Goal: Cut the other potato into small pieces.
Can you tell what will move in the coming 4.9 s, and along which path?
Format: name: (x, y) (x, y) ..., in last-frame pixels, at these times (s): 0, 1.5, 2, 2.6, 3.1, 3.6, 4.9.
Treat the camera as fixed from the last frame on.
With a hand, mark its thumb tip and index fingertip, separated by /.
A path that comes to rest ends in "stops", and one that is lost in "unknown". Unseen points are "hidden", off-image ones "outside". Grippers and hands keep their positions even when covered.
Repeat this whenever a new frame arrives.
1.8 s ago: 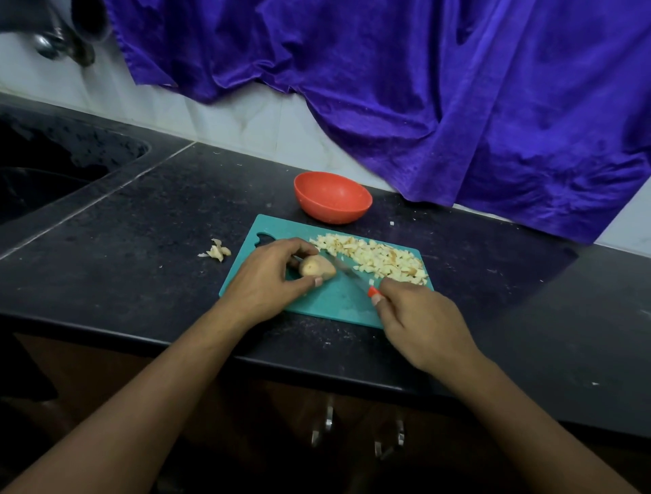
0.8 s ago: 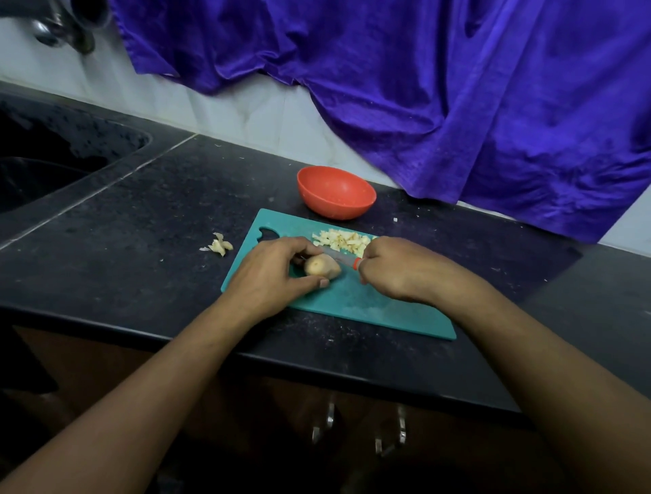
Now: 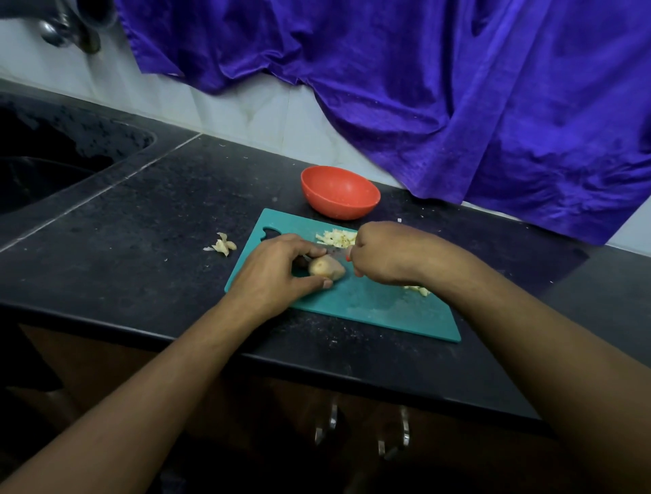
knife with orange handle: (343, 254) (339, 292) (355, 294) (380, 258) (383, 256) (400, 252) (395, 255)
potato: (327, 268) (339, 267) (346, 267) (346, 267) (346, 267) (359, 265) (343, 279)
potato half: hidden (323, 265) (318, 266) (309, 253) (315, 250) hidden (304, 252)
left hand: (330, 283)/(325, 250) (327, 272)/(323, 254) (323, 272)/(326, 250) (319, 261)/(317, 234) (338, 261)/(334, 229) (369, 278)/(361, 256) (310, 255)/(314, 245)
right hand: (350, 252)/(356, 270) (344, 313)/(347, 305) (360, 294)/(365, 326) (383, 269)/(385, 298) (387, 270)/(386, 296) (402, 263)/(395, 289) (400, 265)/(390, 289)

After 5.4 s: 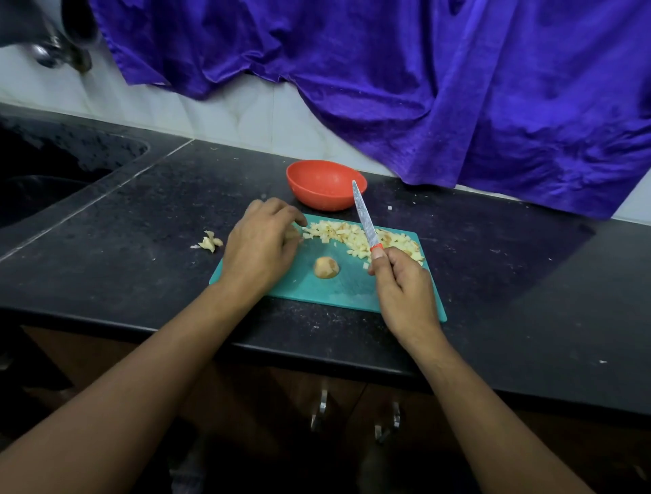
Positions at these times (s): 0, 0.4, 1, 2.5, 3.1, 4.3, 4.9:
knife with orange handle: (373, 238) (369, 238) (349, 269) (341, 265) (332, 258) (341, 288) (323, 257)
left hand: (298, 233)/(299, 222) (333, 274)/(331, 254) (332, 269)/(323, 260) (331, 272)/(325, 260) (327, 270)/(325, 255) (324, 271)/(321, 260) (319, 269)/(319, 260)
right hand: (377, 249)/(371, 274) (372, 251)/(369, 276) (359, 272)/(340, 258) (345, 276)/(358, 290) (345, 266)/(359, 285) (338, 310)/(345, 317) (338, 264)/(347, 283)

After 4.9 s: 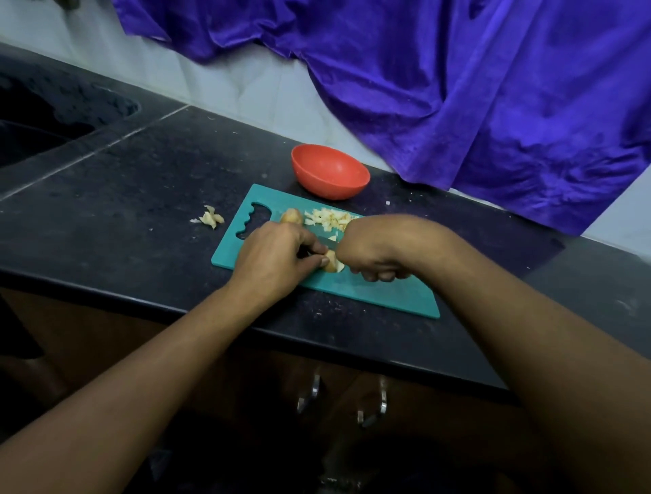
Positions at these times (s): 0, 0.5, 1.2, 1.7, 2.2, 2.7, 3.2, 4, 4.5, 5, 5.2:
knife with orange handle: (334, 245) (346, 277) (338, 252) (325, 243) (339, 275) (343, 279) (347, 277) (350, 271) (377, 277) (346, 263) (382, 264)
potato: (332, 262) (331, 259) (331, 262) (331, 261) (331, 260) (331, 259) (330, 260) (330, 259) (334, 262) (319, 259) (319, 258)
left hand: (324, 257)/(324, 248) (327, 256)/(326, 248) (325, 254)/(323, 247) (324, 255)/(321, 250) (323, 254)/(322, 253) (326, 258)/(331, 245) (330, 262)/(325, 248) (329, 259)/(324, 249) (327, 253)/(317, 248) (324, 264)/(312, 248) (326, 261)/(312, 245)
right hand: (349, 254)/(355, 274) (343, 294)/(353, 307) (340, 249)/(343, 260) (335, 247)/(349, 267) (333, 298)/(340, 295) (342, 281)/(347, 306) (347, 280)/(349, 310) (354, 272)/(351, 300) (375, 278)/(372, 308) (349, 267)/(356, 291) (381, 268)/(383, 293)

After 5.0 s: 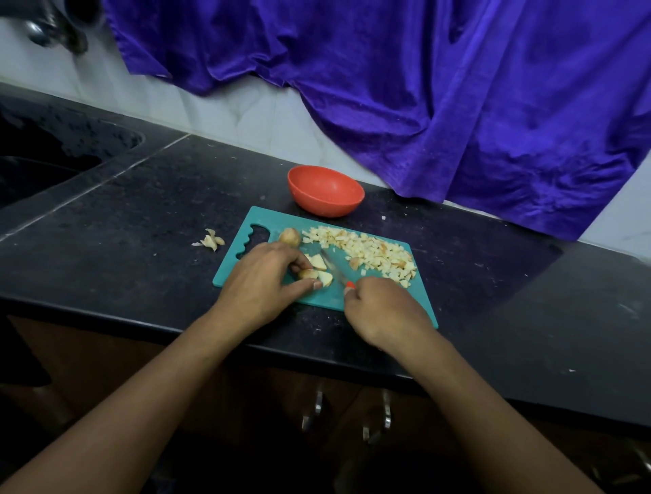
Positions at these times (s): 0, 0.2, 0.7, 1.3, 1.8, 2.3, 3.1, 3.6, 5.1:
knife with orange handle: (343, 278) (378, 278) (340, 280) (368, 275) (371, 281) (369, 283) (360, 269) (365, 291) hidden
potato: (316, 276) (317, 275) (320, 279) (333, 273) (338, 272) (347, 278) (348, 280) (349, 284) (350, 284)
left hand: (322, 280)/(309, 265) (323, 277)/(309, 262) (330, 292)/(320, 271) (350, 278)/(335, 264) (348, 278)/(338, 262) (347, 279)/(343, 267) (345, 279)/(344, 267) (345, 278)/(347, 268) (343, 279)/(345, 277)
right hand: (345, 282)/(354, 305) (377, 282)/(381, 306) (340, 287)/(349, 301) (367, 276)/(368, 306) (372, 284)/(375, 312) (371, 287)/(378, 308) (375, 274)/(389, 288) (361, 304)/(366, 318) (369, 281)/(377, 294)

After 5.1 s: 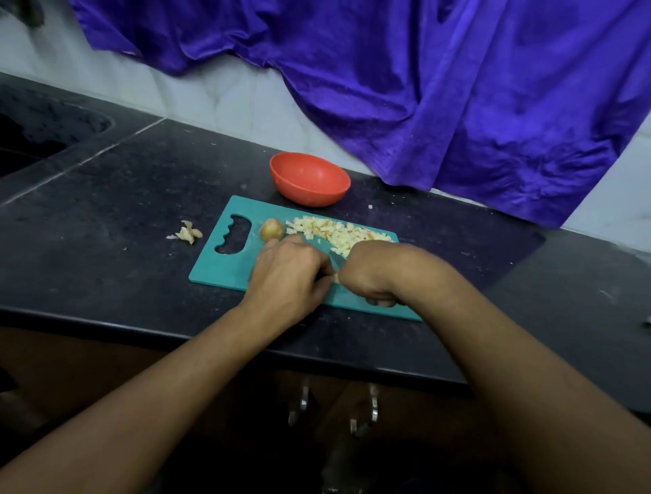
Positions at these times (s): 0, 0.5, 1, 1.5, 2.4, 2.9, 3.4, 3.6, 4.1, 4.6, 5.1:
knife with orange handle: hidden (347, 280) (340, 277) (350, 286) (338, 275) (346, 294) (360, 286) (376, 269) (392, 269) stops
potato: (336, 277) (336, 276) (335, 279) (337, 275) (333, 279) (336, 274) (335, 277) (339, 273) (340, 276) (333, 271) (326, 266)
left hand: (328, 271)/(330, 270) (331, 272)/(334, 268) (328, 273)/(330, 272) (328, 272)/(330, 274) (329, 274)/(328, 275) (323, 273)/(326, 275) (331, 276)/(332, 272) (329, 266)/(334, 263) (328, 278)/(358, 275) (341, 279)/(338, 271) (348, 274)/(339, 259)
right hand: (354, 273)/(363, 287) (348, 298)/(357, 307) (335, 310)/(342, 309) (349, 299)/(356, 308) (335, 304)/(341, 301) (343, 300)/(349, 323) (360, 289)/(360, 310) (377, 275)/(375, 303) (391, 275)/(387, 303) stops

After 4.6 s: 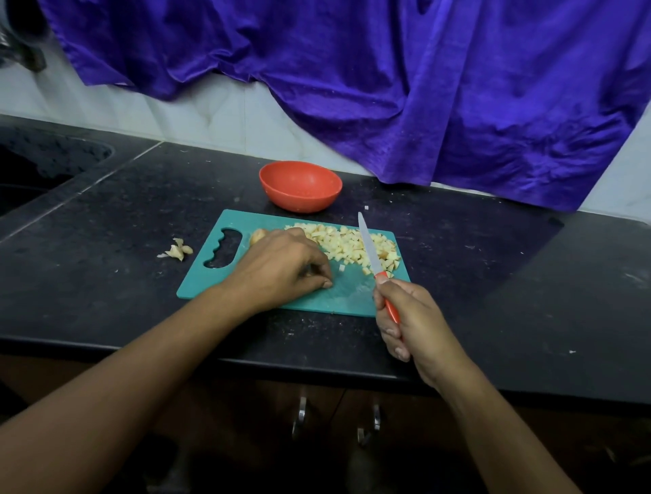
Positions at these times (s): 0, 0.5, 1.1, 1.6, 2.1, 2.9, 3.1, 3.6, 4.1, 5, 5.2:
knife with orange handle: (378, 270) (377, 269) (376, 270) (353, 290) (352, 299) (348, 291) (339, 285) (326, 270) (339, 301) (333, 279) (323, 271)
left hand: (331, 284)/(328, 276) (336, 279)/(327, 264) (328, 279)/(323, 253) (329, 276)/(327, 260) (329, 274)/(327, 265) (312, 275)/(313, 266) (321, 275)/(317, 264) (321, 276)/(312, 277) (318, 275)/(311, 279) (316, 275)/(314, 269) (314, 275)/(317, 273)
right hand: (379, 276)/(375, 306) (377, 276)/(373, 305) (375, 276)/(370, 306) (353, 298)/(360, 323) (353, 304)/(362, 322) (347, 297)/(354, 323) (336, 289)/(346, 311) (325, 278)/(337, 291) (338, 308)/(346, 321) (333, 284)/(343, 305) (322, 285)/(333, 293)

